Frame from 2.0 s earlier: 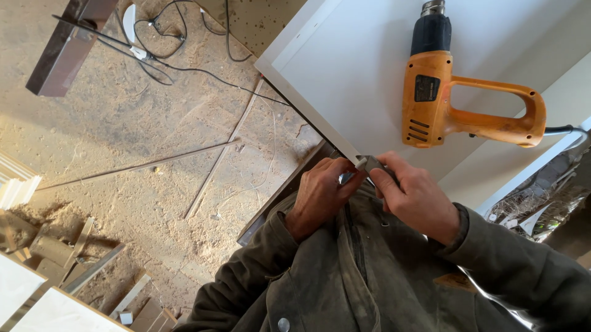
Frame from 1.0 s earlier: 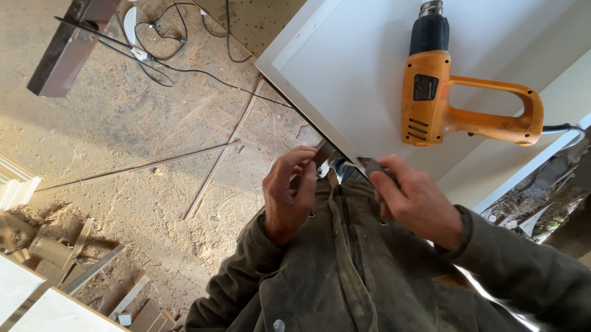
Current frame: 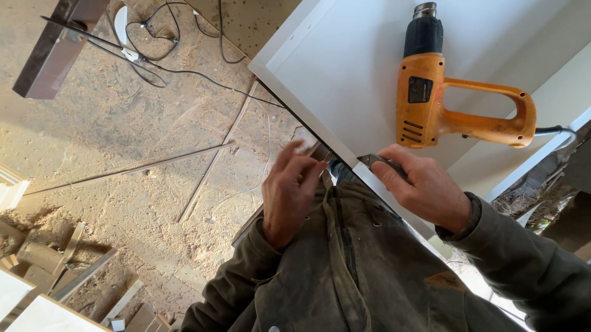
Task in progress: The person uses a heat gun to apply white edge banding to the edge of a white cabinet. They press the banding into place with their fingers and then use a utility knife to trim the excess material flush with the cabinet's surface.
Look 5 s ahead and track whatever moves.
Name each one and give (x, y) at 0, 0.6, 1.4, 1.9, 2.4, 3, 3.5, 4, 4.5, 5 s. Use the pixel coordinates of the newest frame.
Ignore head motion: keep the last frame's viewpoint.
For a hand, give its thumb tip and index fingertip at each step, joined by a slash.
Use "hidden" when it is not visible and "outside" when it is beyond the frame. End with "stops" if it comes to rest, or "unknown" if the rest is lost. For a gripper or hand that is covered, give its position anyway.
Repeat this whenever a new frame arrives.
gray utility knife: (380, 165) (378, 166) (372, 167) (377, 165) (371, 167) (374, 166) (371, 167) (371, 167) (370, 166) (368, 170)
left hand: (321, 166)/(315, 164) (355, 178)/(352, 171) (352, 177)/(351, 167) (349, 185)/(344, 173) (350, 184)/(343, 173) (317, 161)/(317, 152) (310, 150)/(328, 126) stops
right hand: (377, 170)/(378, 168) (373, 171)/(376, 164) (366, 172)/(367, 163) (375, 172)/(378, 165) (369, 172)/(374, 163) (371, 171)/(374, 163) (371, 170)/(375, 163) (370, 170)/(373, 164) (366, 171)/(370, 163) (365, 171)/(371, 162)

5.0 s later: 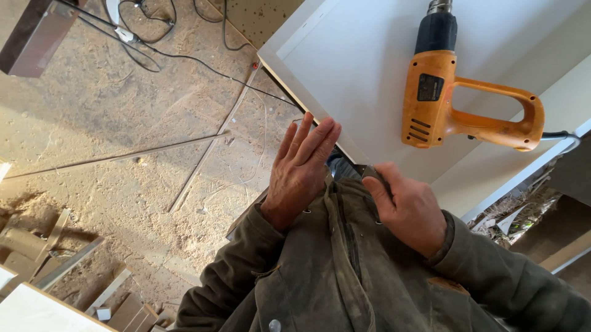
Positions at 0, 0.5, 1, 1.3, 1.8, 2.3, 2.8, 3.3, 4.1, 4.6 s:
gray utility knife: (374, 176) (380, 168) (379, 168) (377, 171) (383, 178) (424, 177) (395, 175) (386, 176) stops
left hand: (316, 156)/(336, 127) (315, 154)/(336, 126) (314, 154)/(336, 126) (315, 152)/(336, 125) (317, 153)/(338, 125) (361, 167)/(350, 171) (349, 175)/(346, 170) (363, 177)/(356, 171) stops
right hand: (371, 177)/(378, 168) (371, 176)/(376, 166) (372, 172)/(378, 167) (371, 174)/(379, 165) (375, 184)/(381, 174) (419, 188)/(418, 175) (388, 189)/(399, 166) (382, 190)/(390, 166) (381, 188)/(384, 171) (384, 191)/(388, 177)

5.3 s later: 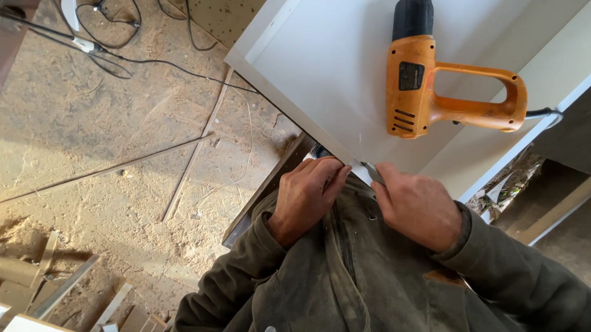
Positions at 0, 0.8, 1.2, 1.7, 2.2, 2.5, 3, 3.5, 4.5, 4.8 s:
gray utility knife: (375, 174) (381, 179) (384, 183) (391, 189) (355, 183) (351, 182) (348, 178) (353, 175) (365, 173) (369, 176)
left hand: (348, 173)/(342, 167) (346, 170)/(338, 166) (343, 169)/(336, 166) (341, 171)/(334, 167) (344, 178)/(337, 177) (343, 178)/(336, 175) (340, 180)/(333, 174) (333, 180)/(328, 173) (343, 176)/(339, 155) (345, 176)/(347, 170)
right hand: (374, 187)/(381, 174) (383, 190)/(394, 184) (387, 195)/(400, 189) (394, 203)/(405, 196) (355, 197)/(356, 174) (352, 195)/(352, 173) (355, 190)/(354, 166) (361, 189)/(363, 170) (372, 190)/(375, 176) (380, 191)/(385, 181)

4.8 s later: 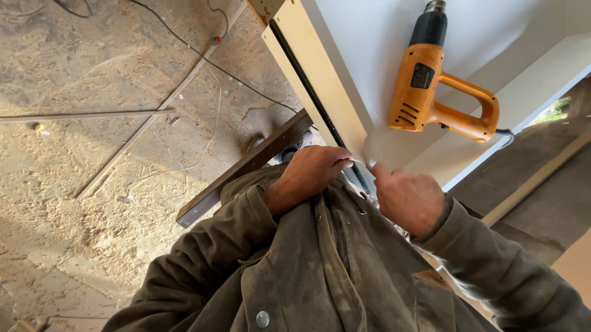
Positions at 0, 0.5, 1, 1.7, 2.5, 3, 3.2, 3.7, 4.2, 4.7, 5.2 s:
gray utility knife: (372, 168) (383, 177) (389, 178) (441, 187) (452, 182) (462, 185) (476, 158) (455, 139) (371, 105) (362, 104) (367, 114)
thin white edge banding sliver: (358, 161) (366, 166) (365, 170) (365, 159) (372, 109) (370, 111) hidden hidden hidden hidden hidden
left hand: (351, 163)/(350, 160) (351, 164)/(350, 161) (345, 165)/(342, 166) (360, 112)/(352, 109) (353, 66)/(351, 80) (343, 62)/(344, 76) (333, 68)/(329, 71) (327, 118)/(327, 100) (336, 140)/(323, 122) (368, 162)/(332, 123) (364, 154)/(332, 116)
right hand: (380, 182)/(385, 175) (398, 191)/(399, 184) (409, 197)/(410, 192) (434, 197)/(442, 173) (441, 194)/(449, 171) (445, 197)/(460, 169) (462, 175)/(480, 141) (452, 153)/(454, 126) (377, 119)/(369, 88) (345, 106)/(340, 86) (338, 107)/(334, 102)

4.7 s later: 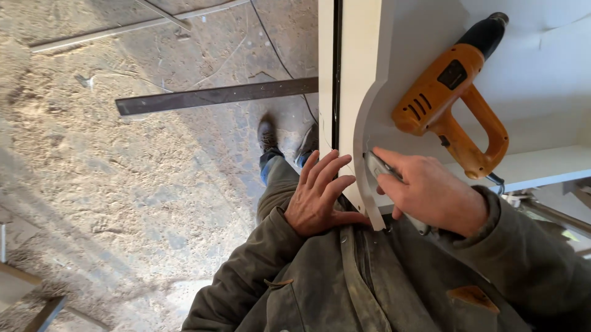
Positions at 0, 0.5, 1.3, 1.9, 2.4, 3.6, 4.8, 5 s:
gray utility knife: (390, 177) (390, 188) (402, 196) (422, 203) (422, 213) (400, 189) (399, 135) (405, 153)
left hand: (365, 221)/(351, 175) (366, 214)/(354, 170) (366, 215)/(355, 169) (368, 215)/(357, 167) (367, 216)/(357, 169) (364, 203)/(354, 165) (360, 217)/(353, 174) (354, 230)/(339, 179)
right hand: (377, 176)/(373, 146) (368, 171)/(360, 157) (374, 180)/(363, 173) (387, 192)/(381, 179) (387, 204)/(373, 185) (388, 191)/(377, 172) (410, 154)/(390, 121) (411, 165)/(401, 146)

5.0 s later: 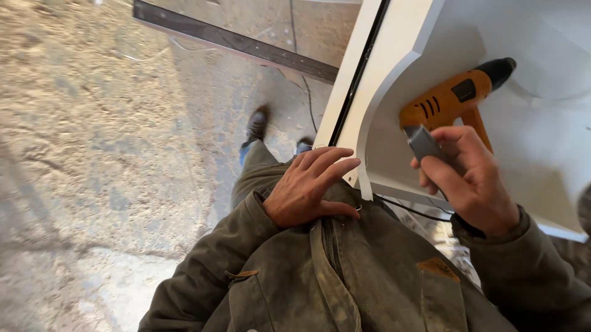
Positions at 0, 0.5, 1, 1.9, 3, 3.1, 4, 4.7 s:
gray utility knife: (428, 150) (363, 146) (353, 134) (343, 118) (342, 115) (341, 114) (328, 111) (346, 122)
left hand: (353, 215)/(358, 160) (336, 187)/(310, 142) (298, 175)/(297, 172) (310, 158)/(319, 160) (308, 158)/(319, 160) (309, 158)/(319, 159) (308, 160)/(320, 160) (246, 179)/(263, 168)
right hand: (430, 162)/(426, 144) (362, 162)/(364, 139) (359, 145)/(335, 136) (349, 126)/(321, 129) (343, 127)/(317, 125) (344, 126)/(318, 126) (336, 116)/(312, 126) (351, 137)/(330, 129)

